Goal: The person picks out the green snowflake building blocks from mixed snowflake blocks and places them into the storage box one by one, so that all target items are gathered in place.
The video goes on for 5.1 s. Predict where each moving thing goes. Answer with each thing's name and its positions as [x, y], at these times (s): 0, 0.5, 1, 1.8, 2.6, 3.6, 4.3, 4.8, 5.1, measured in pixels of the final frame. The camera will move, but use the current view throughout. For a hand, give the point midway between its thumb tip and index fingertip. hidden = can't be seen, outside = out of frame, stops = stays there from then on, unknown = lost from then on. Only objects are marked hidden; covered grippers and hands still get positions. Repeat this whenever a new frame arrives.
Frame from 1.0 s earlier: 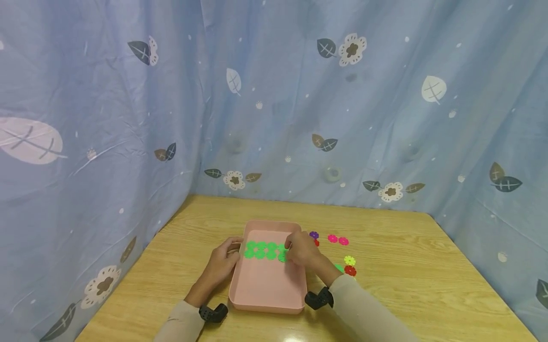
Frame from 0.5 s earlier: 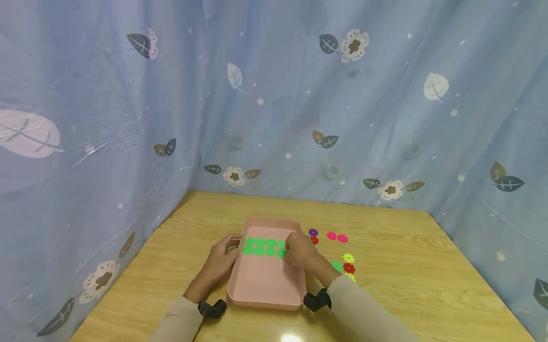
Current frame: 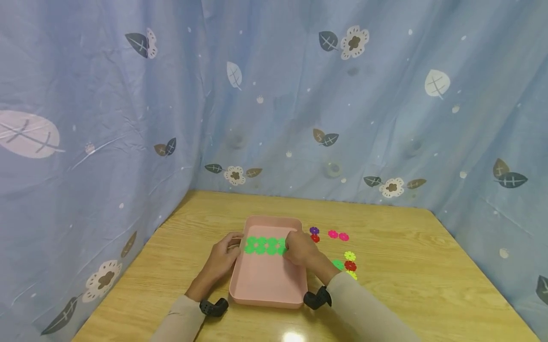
green snowflake block: [338, 265] [338, 265] [338, 265] [338, 265] [337, 264] [329, 256] [311, 245] [300, 246] [297, 248]
right hand: [292, 256] [291, 248] [292, 236] [319, 245] [337, 270] [331, 259] [314, 244] [303, 244] [296, 246]

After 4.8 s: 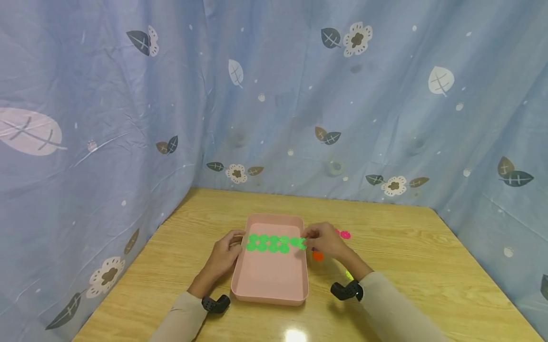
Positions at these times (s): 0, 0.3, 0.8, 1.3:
green snowflake block: [301, 244] [298, 247] [294, 253] [295, 253]
right hand: [304, 242] [298, 245] [295, 250] [297, 239]

